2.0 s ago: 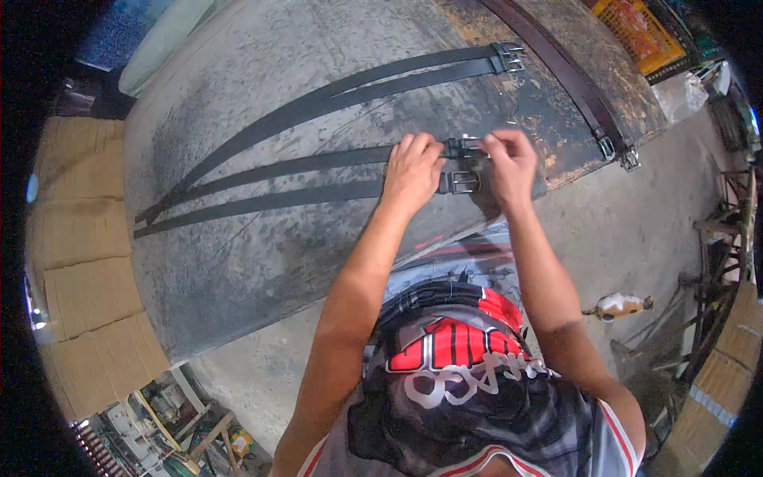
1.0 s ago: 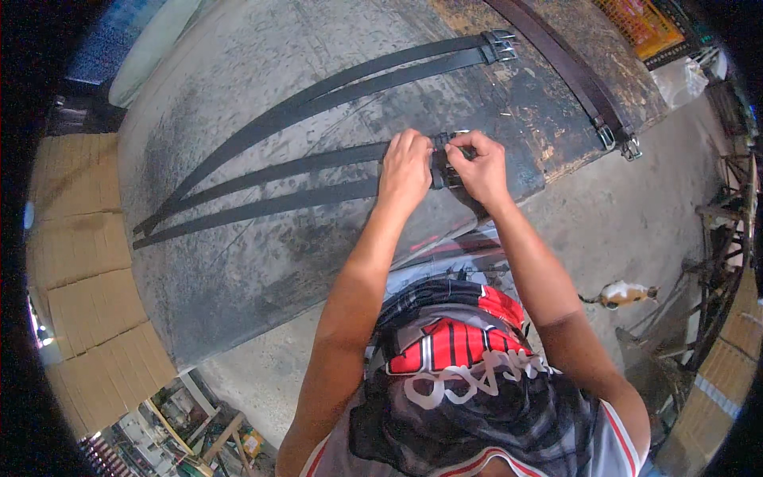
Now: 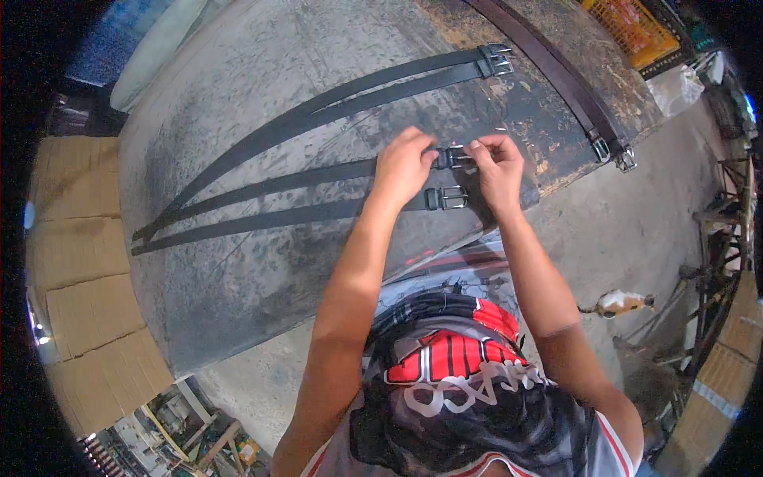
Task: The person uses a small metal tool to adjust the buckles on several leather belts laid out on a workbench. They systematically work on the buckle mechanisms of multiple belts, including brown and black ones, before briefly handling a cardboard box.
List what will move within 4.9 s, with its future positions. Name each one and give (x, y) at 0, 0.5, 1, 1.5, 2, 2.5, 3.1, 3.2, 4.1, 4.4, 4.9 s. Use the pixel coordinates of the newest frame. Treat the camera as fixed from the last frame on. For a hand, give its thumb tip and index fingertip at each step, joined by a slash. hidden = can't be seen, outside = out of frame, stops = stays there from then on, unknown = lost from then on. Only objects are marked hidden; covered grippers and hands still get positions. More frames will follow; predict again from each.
small thin tool with glowing tip: (464, 147) (458, 154) (457, 154) (469, 147) (592, 221) (532, 181) (462, 164) (462, 164) (456, 148) (440, 152) (440, 153)
left hand: (431, 150)/(432, 144) (435, 157)/(436, 152) (437, 155)/(436, 152) (425, 145)/(431, 129) (425, 162)/(422, 130) (430, 158)/(430, 152) (433, 159)/(434, 153) (433, 159)/(434, 153) (425, 145)/(423, 145) stops
right hand: (474, 143)/(476, 142) (465, 157)/(469, 156) (463, 156)/(467, 155) (480, 147)/(481, 146) (595, 237)/(597, 240) (539, 194)/(542, 186) (467, 166)/(471, 166) (466, 166)/(471, 166) (464, 146)/(468, 146) (448, 154)/(453, 152) (446, 154)/(451, 152)

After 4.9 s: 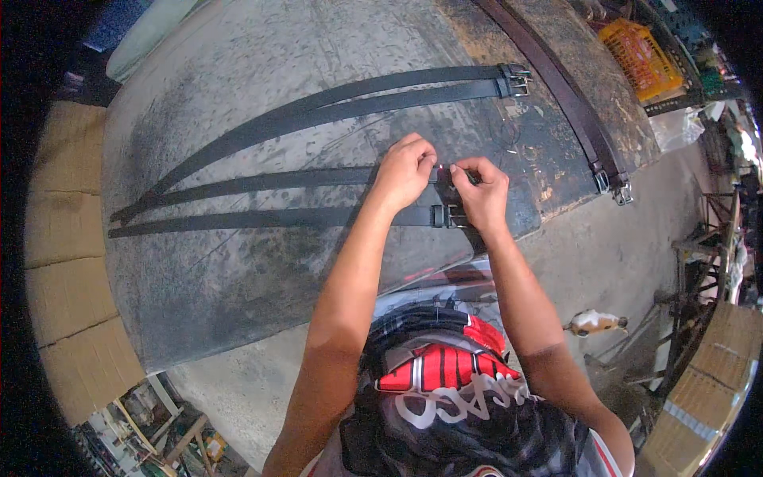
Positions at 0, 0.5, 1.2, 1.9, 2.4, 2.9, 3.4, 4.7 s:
small thin tool with glowing tip: (448, 167) (535, 156) (535, 330) (505, 175) (452, 168) (449, 170) (448, 167) (599, 302)
left hand: (431, 158)/(429, 158) (421, 188)/(436, 168) (418, 183)/(420, 167) (428, 160)/(423, 160) (428, 162)/(425, 163) (429, 163)/(426, 164) (414, 155)/(412, 134) (448, 171)/(445, 165)
right hand: (454, 169)/(459, 167) (535, 170)/(542, 166) (535, 333)/(542, 332) (517, 181)/(518, 176) (461, 168)/(463, 166) (457, 170)/(460, 167) (457, 169)/(461, 166) (591, 316)/(594, 306)

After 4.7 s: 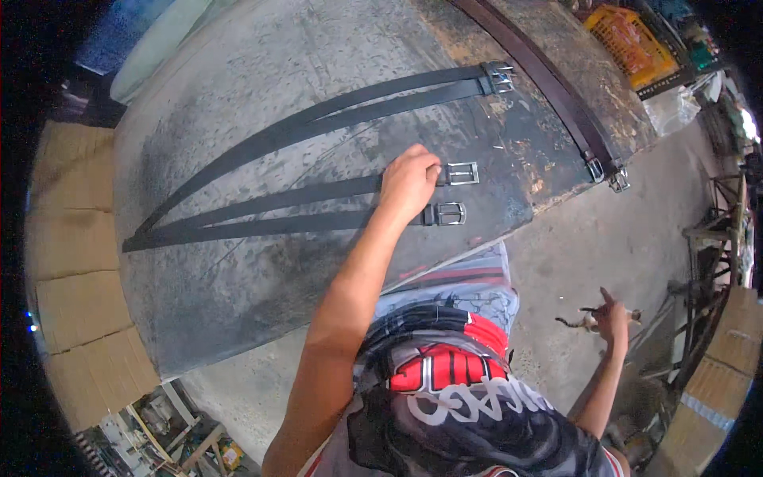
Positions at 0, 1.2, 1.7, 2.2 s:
small thin tool with glowing tip: (604, 295) (457, 169) (455, 169) (440, 180)
left hand: (438, 171)/(436, 166) (431, 161)/(429, 160) (424, 162)/(424, 162) (418, 163)/(420, 165)
right hand: (597, 310)/(600, 299) (461, 164)/(465, 164) (461, 166)/(465, 165) (448, 178)/(452, 175)

